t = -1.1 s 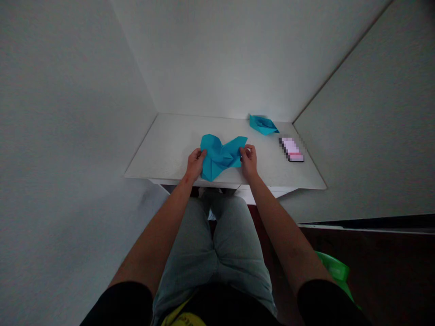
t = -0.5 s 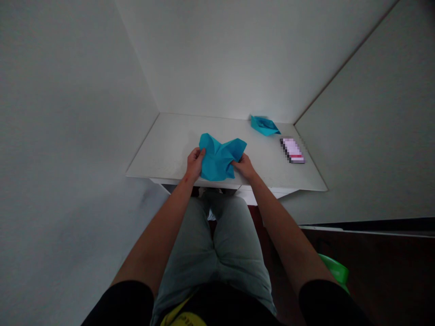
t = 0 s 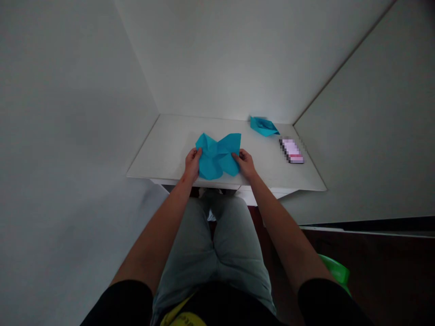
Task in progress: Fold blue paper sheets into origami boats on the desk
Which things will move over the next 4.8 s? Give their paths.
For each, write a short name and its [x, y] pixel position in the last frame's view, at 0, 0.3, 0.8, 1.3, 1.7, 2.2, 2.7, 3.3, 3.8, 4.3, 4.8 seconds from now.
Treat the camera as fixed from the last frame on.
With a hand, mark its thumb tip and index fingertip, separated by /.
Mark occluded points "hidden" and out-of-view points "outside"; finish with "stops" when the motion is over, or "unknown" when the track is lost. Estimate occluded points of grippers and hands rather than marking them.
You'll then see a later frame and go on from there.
blue paper sheet: [218, 156] [220, 154] [209, 153] [209, 160] [209, 160] [208, 161] [209, 160] [209, 161] [175, 151] [165, 151] [164, 151]
left hand: [202, 148]/[201, 150] [201, 148]/[200, 151] [178, 147]/[175, 145] [215, 165]/[208, 152] [213, 164]/[208, 151] [204, 157]/[196, 146] [198, 153]/[189, 141] [202, 164]/[204, 152] [181, 156]/[167, 152] [171, 155]/[159, 148] [172, 155]/[160, 149]
right hand: [232, 154]/[232, 153] [238, 149]/[238, 151] [235, 150]/[236, 151] [238, 152]/[242, 146] [209, 157]/[208, 151] [211, 156]/[214, 145] [216, 153]/[221, 141] [216, 153]/[221, 140] [224, 144]/[225, 136] [228, 141]/[229, 137] [257, 138]/[256, 136]

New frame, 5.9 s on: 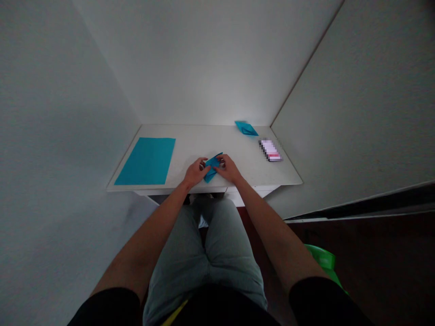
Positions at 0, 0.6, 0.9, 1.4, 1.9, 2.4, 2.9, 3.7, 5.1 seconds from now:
blue paper sheet: [213, 167] [212, 165] [213, 165] [214, 163] [218, 160] [218, 158] [219, 157] [215, 160] [199, 161]
left hand: [210, 167]/[208, 161] [206, 171]/[211, 159] [209, 171]/[212, 165] [217, 167]/[211, 162] [207, 161]/[214, 158] [218, 166]/[214, 166] [214, 166]/[218, 169] [213, 160]/[209, 152] [169, 144]/[170, 144]
right hand: [215, 168]/[215, 159] [216, 162]/[217, 160] [217, 156]/[218, 158] [223, 154]/[224, 160] [231, 151]/[229, 159] [217, 156]/[225, 159] [220, 155]/[229, 156] [220, 160]/[219, 161] [221, 154]/[224, 150]

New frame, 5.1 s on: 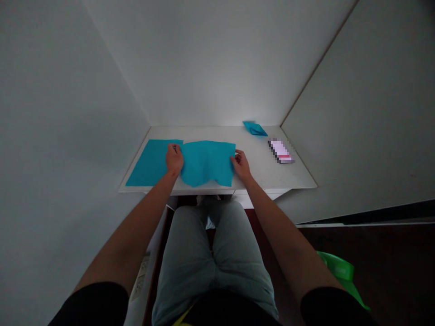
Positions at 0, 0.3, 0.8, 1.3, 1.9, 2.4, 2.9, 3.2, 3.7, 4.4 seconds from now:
blue paper sheet: [207, 163] [204, 165] [209, 168] [220, 169] [220, 170] [221, 170] [220, 169] [221, 168] [221, 174] [182, 152]
left hand: [177, 145]/[178, 146] [174, 146]/[173, 146] [212, 175]/[207, 163] [219, 176]/[211, 164] [231, 166]/[226, 156] [207, 163]/[201, 152] [206, 162]/[201, 152] [211, 163]/[201, 151] [206, 170]/[196, 157] [149, 154]/[153, 153]
right hand: [230, 156]/[232, 152] [231, 156]/[234, 149] [244, 152]/[246, 147] [217, 166]/[220, 156] [233, 163]/[235, 152] [232, 161]/[235, 152] [235, 167]/[237, 156] [244, 164]/[248, 154] stops

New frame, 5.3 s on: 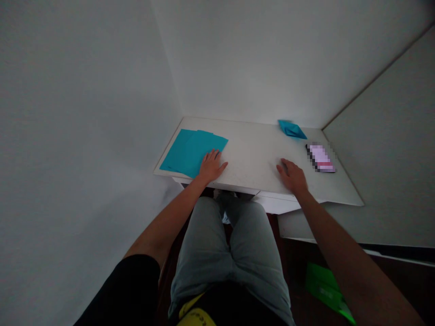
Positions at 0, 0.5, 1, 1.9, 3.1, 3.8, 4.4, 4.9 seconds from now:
blue paper sheet: [292, 129] [292, 129] [284, 125] [251, 166] [251, 165] [259, 167] stops
left hand: [225, 163]/[220, 154] [221, 164]/[215, 152] [221, 164]/[215, 151] [241, 164]/[241, 154] [237, 165]/[236, 163] [258, 177]/[254, 178] [249, 179]/[250, 180] [249, 174]/[254, 174]
right hand: [278, 165]/[279, 160] [279, 150]/[283, 144] [290, 135]/[290, 135] [262, 169]/[255, 160] [263, 162]/[261, 162] [264, 161]/[264, 164] [269, 158]/[268, 161] [267, 158]/[267, 162]

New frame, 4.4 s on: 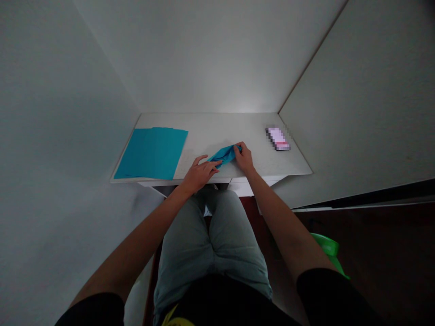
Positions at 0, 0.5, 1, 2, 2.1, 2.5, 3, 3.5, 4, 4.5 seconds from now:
blue paper sheet: [224, 156] [223, 155] [214, 157] [214, 158] [215, 158] [212, 157] [210, 157] [215, 153] [222, 153] [226, 155]
left hand: [217, 170]/[219, 170] [217, 164]/[222, 163] [213, 171]/[213, 168] [216, 168]/[219, 163] stops
right hand: [234, 145]/[234, 149] [232, 146]/[233, 150] [231, 145]/[228, 151] [226, 153]/[226, 149] [225, 153]/[225, 148] [225, 162]/[224, 158] [225, 157]/[224, 156] [235, 147]/[240, 148] [247, 147]/[249, 149] [255, 147]/[255, 147]

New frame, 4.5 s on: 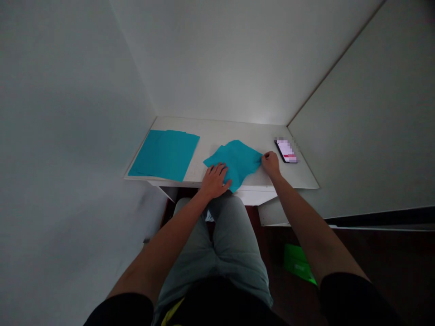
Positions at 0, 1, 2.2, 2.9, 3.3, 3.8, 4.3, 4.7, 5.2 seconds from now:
blue paper sheet: [235, 162] [231, 166] [230, 164] [171, 106] [164, 154] [163, 154] [161, 153] [162, 150] [225, 159]
left hand: [230, 179]/[228, 167] [232, 177]/[226, 160] [233, 195]/[224, 166] [139, 118]/[144, 109] [161, 182]/[168, 169] [177, 161]/[171, 151] [179, 181]/[173, 158] [163, 170]/[169, 166] [245, 196]/[243, 176]
right hand: [264, 156]/[263, 157] [226, 150]/[226, 141] [238, 152]/[244, 144] [255, 143]/[253, 142] [253, 144]/[251, 142] [252, 145]/[248, 144] [250, 144]/[247, 145] [250, 144]/[246, 145] [250, 145]/[248, 141]

